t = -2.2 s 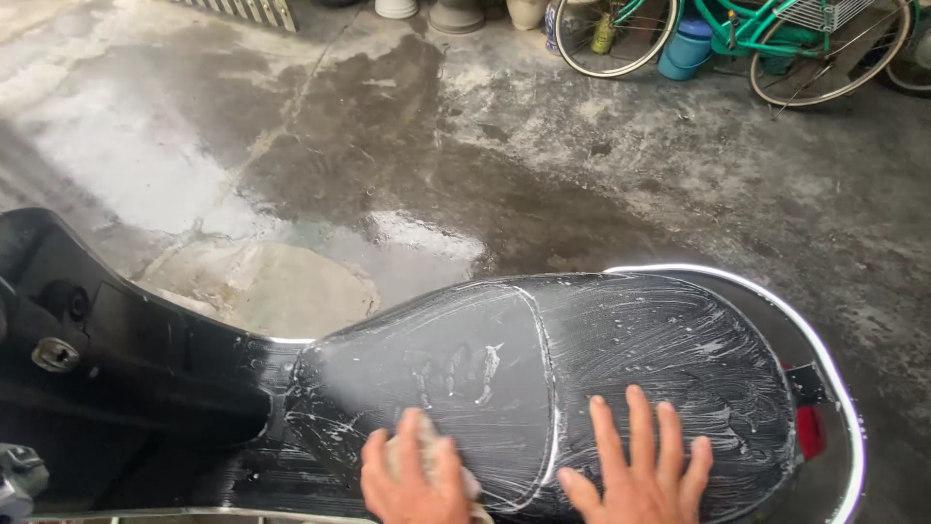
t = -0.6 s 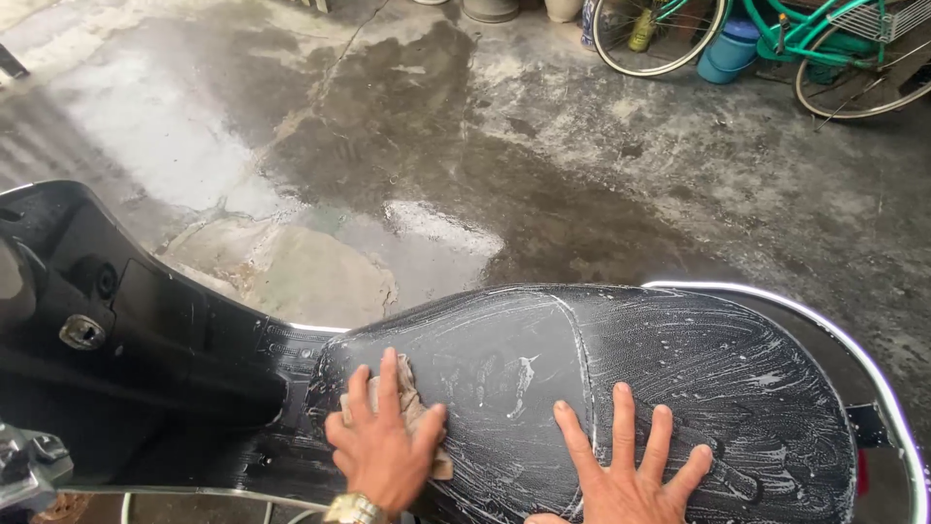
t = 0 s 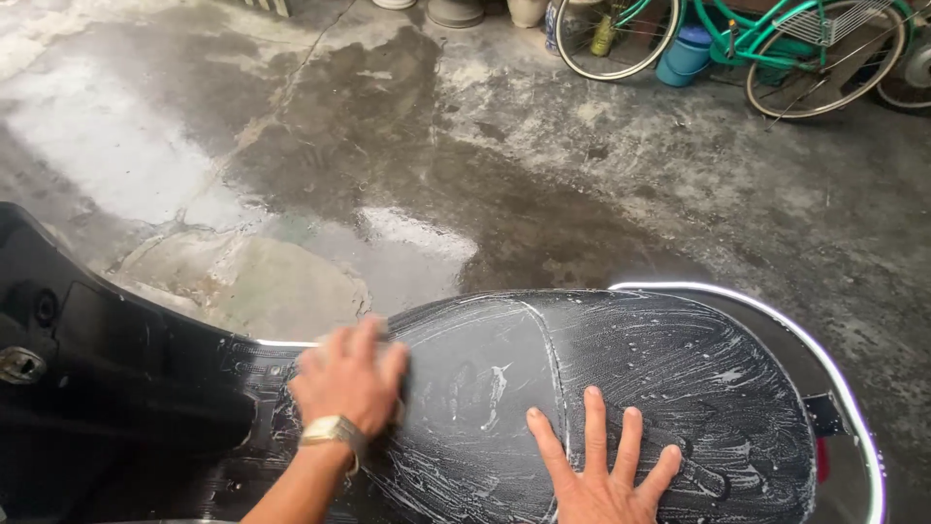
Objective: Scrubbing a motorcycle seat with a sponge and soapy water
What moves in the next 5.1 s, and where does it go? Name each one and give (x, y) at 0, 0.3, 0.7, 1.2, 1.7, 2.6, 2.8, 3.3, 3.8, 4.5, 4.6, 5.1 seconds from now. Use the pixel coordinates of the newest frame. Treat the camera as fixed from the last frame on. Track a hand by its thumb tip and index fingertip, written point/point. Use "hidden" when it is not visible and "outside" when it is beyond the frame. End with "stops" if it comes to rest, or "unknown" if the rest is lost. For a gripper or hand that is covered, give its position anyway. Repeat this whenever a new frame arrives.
beige cloth-like sponge: (367, 381) (383, 358) (411, 336) (401, 348) (310, 346) (513, 305) (478, 296) (584, 321) (632, 295) (759, 331) (760, 364) (601, 497)
left hand: (391, 346)/(371, 328) (395, 330)/(383, 320) (427, 323)/(415, 304) (427, 341)/(407, 314) (354, 319)/(313, 321) (539, 322)/(512, 283) (530, 297)/(496, 272) (613, 316)/(616, 300) (574, 415)/(511, 349) (545, 483)/(512, 350) (545, 484)/(511, 351) (536, 476)/(506, 351)
right hand: (582, 496)/(535, 416) (584, 480)/(535, 410) (566, 461)/(533, 407) (577, 437)/(532, 407) (577, 440)/(534, 402) (538, 444)/(599, 336) (538, 444)/(607, 334) (552, 424)/(646, 319) (555, 300)/(588, 304) (707, 333)/(727, 322) (703, 367)/(726, 345) (534, 513)/(569, 481)

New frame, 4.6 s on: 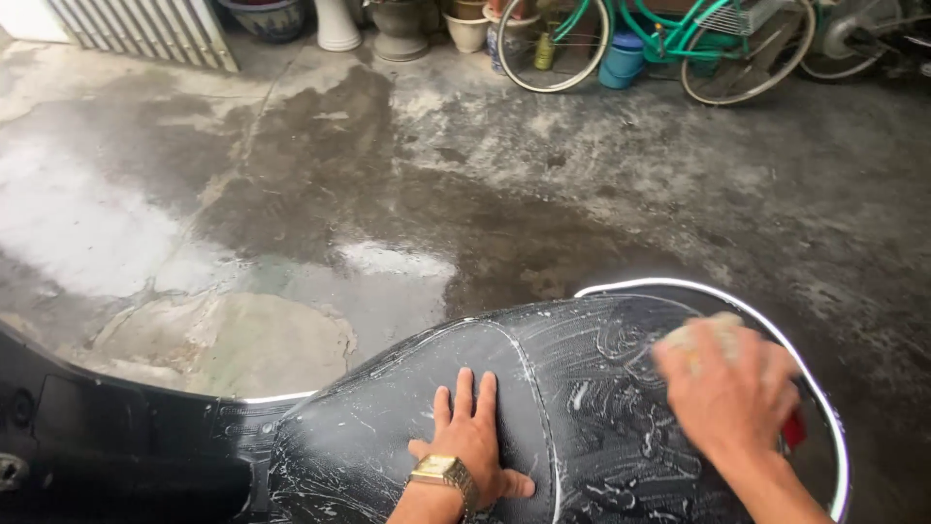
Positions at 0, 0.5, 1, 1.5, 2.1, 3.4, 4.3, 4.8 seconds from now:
beige cloth-like sponge: (707, 344) (581, 495) (630, 339) (564, 295) (675, 307) (733, 439) (658, 322) (588, 365)
left hand: (529, 492)/(482, 369) (520, 486)/(478, 370) (517, 486)/(474, 370) (516, 488)/(466, 378) (520, 479)/(463, 370) (523, 479)/(467, 371) (516, 472)/(462, 392) (504, 469)/(456, 401)
right hand: (658, 354)/(677, 330) (522, 522)/(550, 485) (566, 336)/(601, 333) (514, 306)/(521, 310) (623, 294)/(641, 290) (682, 430)/(703, 416) (593, 332)/(600, 322) (564, 400)/(558, 379)

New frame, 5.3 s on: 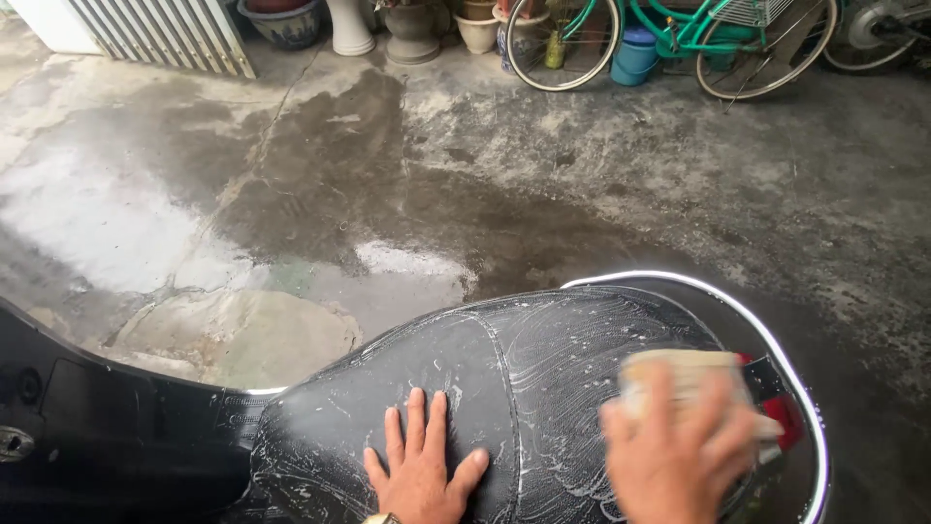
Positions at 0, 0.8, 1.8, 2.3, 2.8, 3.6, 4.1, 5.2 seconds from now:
beige cloth-like sponge: (687, 390) (529, 428) (451, 474) (410, 471) (381, 464) (278, 411) (344, 373) (374, 336)
left hand: (486, 450)/(442, 392) (553, 462)/(526, 402) (481, 458)/(465, 465) (435, 469)/(425, 468) (394, 456)/(352, 427) (305, 396)/(278, 389) (357, 360)/(339, 348) (380, 308)/(369, 321)
right hand: (614, 415)/(646, 379) (610, 511)/(645, 363) (613, 501)/(642, 367) (655, 440)/(619, 349) (570, 394)/(533, 345) (556, 406)/(532, 369) (549, 418)/(531, 342) (518, 518)/(541, 373)

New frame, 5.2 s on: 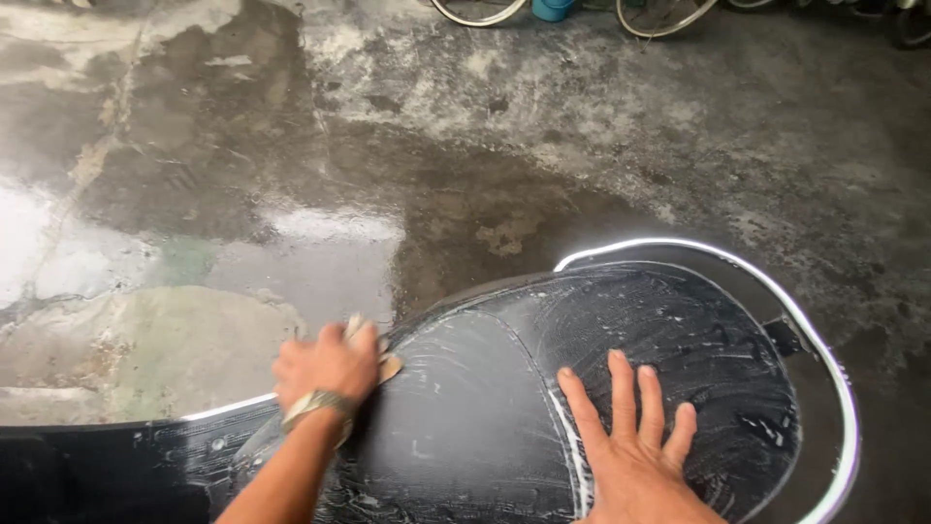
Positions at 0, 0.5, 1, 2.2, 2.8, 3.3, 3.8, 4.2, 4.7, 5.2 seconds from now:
beige cloth-like sponge: (358, 355) (451, 332) (529, 306) (661, 271) (693, 274) (598, 267) (432, 311) (629, 318) (797, 404) (633, 450)
left hand: (364, 322)/(345, 334) (457, 323)/(427, 313) (544, 299)/(524, 290) (530, 435)/(423, 377) (505, 429)/(414, 367) (464, 398)/(376, 346) (474, 415)/(408, 388) (490, 393)/(380, 347) (559, 429)/(421, 376) (549, 431)/(411, 378)
right hand: outside/(567, 371) (548, 518)/(572, 357) (541, 500)/(610, 347) (401, 344)/(410, 309) (561, 325)/(556, 294) (481, 340)/(483, 305) (395, 349)/(414, 324) (625, 349)/(634, 321) (732, 393)/(757, 376) (654, 428)/(677, 387)

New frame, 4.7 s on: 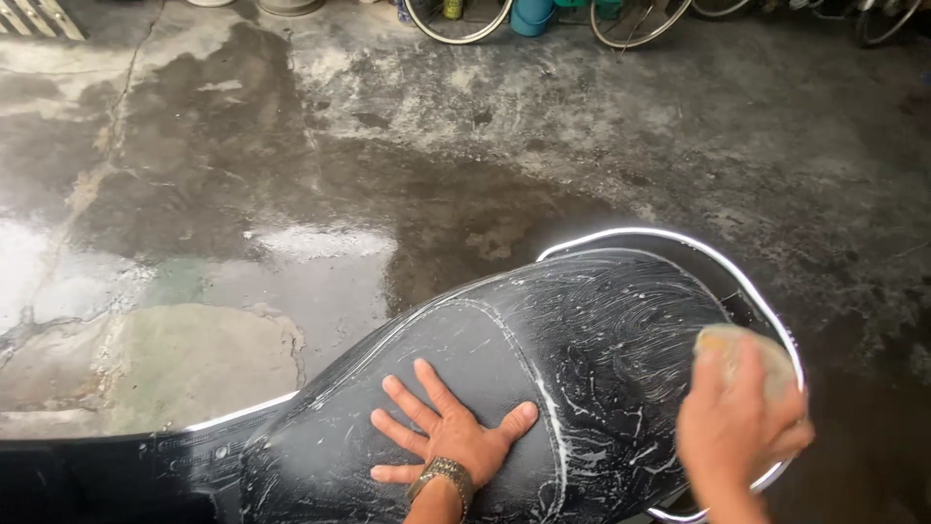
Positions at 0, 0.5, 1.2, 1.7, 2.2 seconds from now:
beige cloth-like sponge: (745, 364) (609, 417) (722, 308) (740, 368) (632, 418)
left hand: (542, 402)/(416, 364) (534, 404)/(407, 366) (532, 402)/(415, 364) (504, 457)/(446, 421) (447, 504)/(435, 457)
right hand: (691, 360)/(711, 344) (626, 395)/(644, 358) (650, 320)/(659, 286) (678, 394)/(699, 366) (599, 449)/(609, 420)

